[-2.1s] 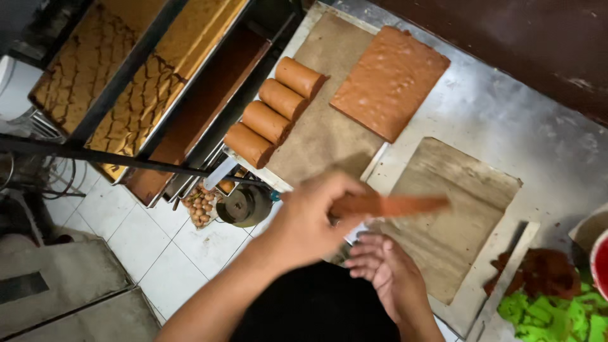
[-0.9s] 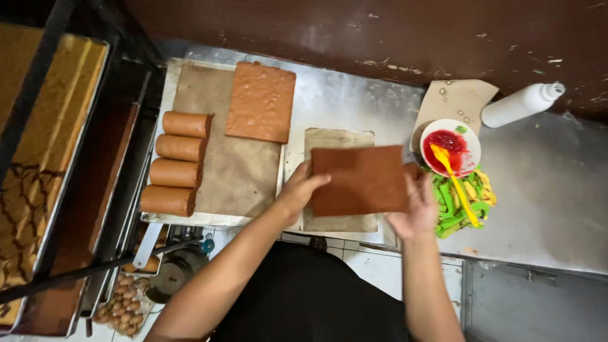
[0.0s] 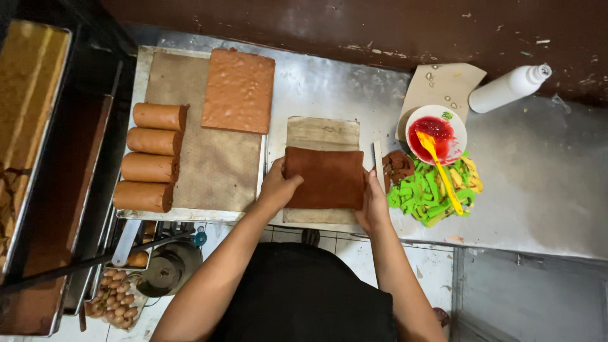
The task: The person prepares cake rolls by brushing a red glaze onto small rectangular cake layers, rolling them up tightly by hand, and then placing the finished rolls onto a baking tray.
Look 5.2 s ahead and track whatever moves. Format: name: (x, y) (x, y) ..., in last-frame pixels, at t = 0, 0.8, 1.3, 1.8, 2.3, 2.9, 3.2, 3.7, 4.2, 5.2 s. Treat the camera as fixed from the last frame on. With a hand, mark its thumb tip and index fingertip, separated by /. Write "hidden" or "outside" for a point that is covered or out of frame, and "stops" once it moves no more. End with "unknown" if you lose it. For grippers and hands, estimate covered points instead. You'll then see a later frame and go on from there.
yellow spatula: (440, 171) (453, 137) (445, 152) (398, 177) (337, 178) (300, 171) (302, 169) (333, 187) (363, 177) (349, 184)
left hand: (303, 179)/(290, 159) (308, 242)/(308, 223) (307, 244)/(307, 222) (297, 248)/(299, 226) (296, 257)/(298, 231) (289, 261)/(293, 231) (290, 259)/(294, 231) (294, 256)/(294, 229) (298, 258)/(298, 232) (294, 255)/(294, 229)
right hand: (372, 166)/(354, 159) (479, 165)/(476, 160) (484, 177)/(464, 162) (416, 206)/(415, 193) (364, 223)/(359, 202) (321, 211)/(318, 196) (331, 211)/(324, 194) (358, 217)/(353, 219) (400, 211)/(385, 192) (379, 221)/(373, 214)

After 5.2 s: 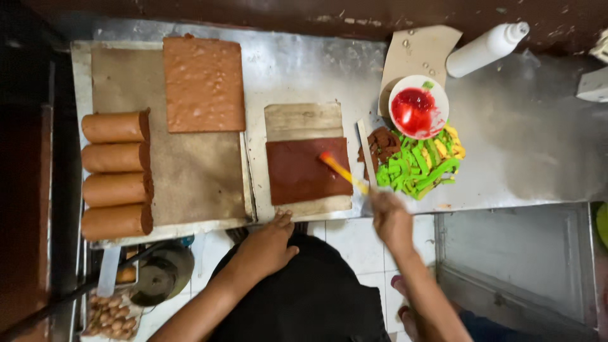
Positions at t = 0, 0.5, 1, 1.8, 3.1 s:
yellow spatula: (343, 172) (309, 183) (330, 182) (353, 215) (291, 196)
right hand: (374, 204)/(368, 197) (340, 214)/(335, 212) (360, 204)/(354, 213) (394, 252)/(376, 230) (341, 218)/(323, 204)

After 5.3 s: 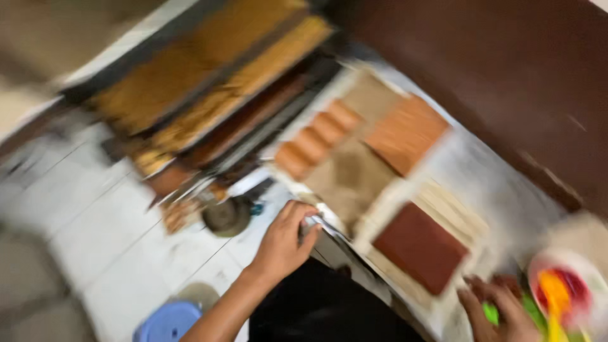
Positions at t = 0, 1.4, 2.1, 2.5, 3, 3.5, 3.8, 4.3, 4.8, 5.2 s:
chocolate cake layer: (420, 247) (420, 247) (422, 226) (425, 225) (420, 232) (427, 233) (425, 231) (424, 239) stops
small parchment sheet: (426, 242) (426, 242) (435, 220) (442, 218) (441, 228) (443, 226) (446, 226) (453, 235) stops
left hand: (314, 227)/(314, 211) (387, 245)/(378, 242) (399, 224)/(396, 220) (407, 224)/(413, 212) (451, 212)/(447, 202) (434, 219)/(442, 207) (409, 246)/(421, 223) (408, 248)/(418, 241) (410, 258)/(418, 256) (408, 254)/(418, 254)
right hand: (463, 300)/(470, 288) (428, 284)/(430, 284) (441, 262)/(445, 262) (433, 262)/(438, 263) (408, 263)/(408, 261) (429, 249)/(432, 254) (428, 247)/(433, 253) (431, 266)/(431, 269) (434, 274)/(430, 264) (432, 273)/(430, 258)

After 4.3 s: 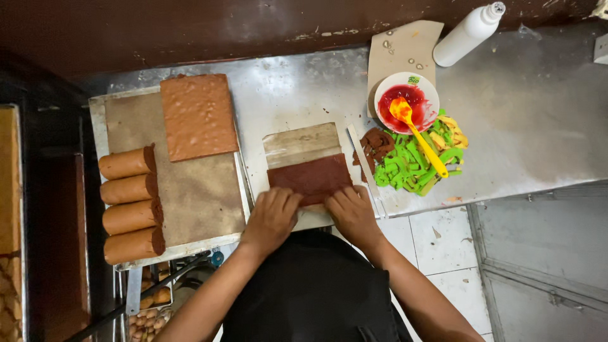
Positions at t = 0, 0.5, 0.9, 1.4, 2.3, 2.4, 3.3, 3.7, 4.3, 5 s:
chocolate cake layer: (310, 181) (311, 179) (311, 180) (311, 181) (309, 182) (309, 181) (309, 184) (309, 185) (303, 166) hidden
small parchment sheet: (307, 169) (307, 169) (307, 169) (307, 169) (307, 169) (307, 169) (307, 169) (305, 175) (300, 159) (302, 150)
left hand: (299, 207)/(299, 197) (304, 216)/(309, 207) (301, 214)/(309, 204) (302, 215)/(308, 208) (300, 213)/(307, 208) (300, 213)/(307, 207) (285, 220)/(291, 213) (282, 218)/(288, 214) (273, 176)/(273, 169) (295, 164)/(291, 155)
right hand: (324, 202)/(328, 203) (325, 212)/(318, 206) (324, 212)/(314, 202) (326, 213)/(313, 204) (328, 209)/(312, 205) (329, 209)/(312, 205) (334, 208)/(322, 203) (337, 202)/(329, 202) (326, 160)/(323, 157) (316, 143)/(312, 137)

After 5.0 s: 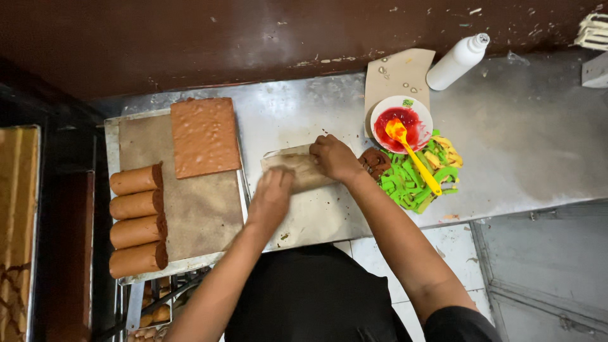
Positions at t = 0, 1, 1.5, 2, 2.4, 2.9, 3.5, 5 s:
small parchment sheet: (302, 168) (299, 166) (304, 184) (301, 185) (302, 186) (307, 191) stops
left hand: (295, 182)/(291, 173) (294, 186)/(291, 161) (291, 202)/(288, 186) (295, 209)/(287, 190) (296, 210)/(289, 184) (295, 212)/(284, 190) (308, 208)/(299, 189) (302, 218)/(288, 194)
right hand: (316, 162)/(312, 156) (294, 190)/(298, 159) (295, 210)/(294, 184) (302, 209)/(305, 185) (298, 210)/(300, 183) (314, 209)/(319, 182) (307, 209)/(309, 184) (320, 170)/(320, 169)

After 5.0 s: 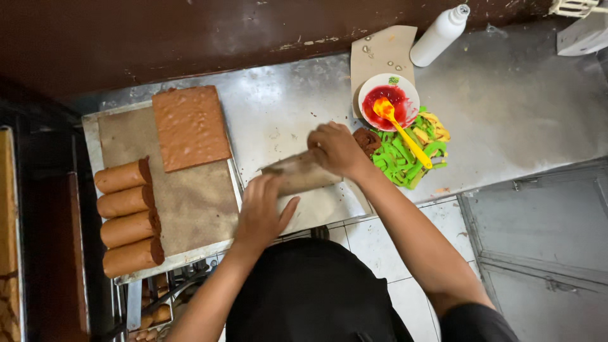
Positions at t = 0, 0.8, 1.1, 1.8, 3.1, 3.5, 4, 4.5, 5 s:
small parchment sheet: (301, 174) (313, 207) stops
long serrated knife: (360, 195) (352, 159) (365, 164) (348, 197) (339, 171) (362, 179) (375, 187) (383, 184) (376, 186)
left hand: (298, 199)/(282, 176) (278, 199)/(279, 172) (305, 194)/(299, 165) (337, 172)/(331, 162) (340, 175)/(331, 167) (341, 174)/(333, 168) (337, 196)/(335, 166) (333, 212)/(333, 176) (325, 217)/(333, 195)
right hand: (312, 151)/(312, 150) (366, 195)/(372, 188) (378, 204)/(379, 193) (358, 228)/(360, 223) (348, 210)/(347, 208) (367, 205)/(368, 202) (381, 225)/(383, 224) (390, 222)/(391, 220) (384, 224)/(384, 224)

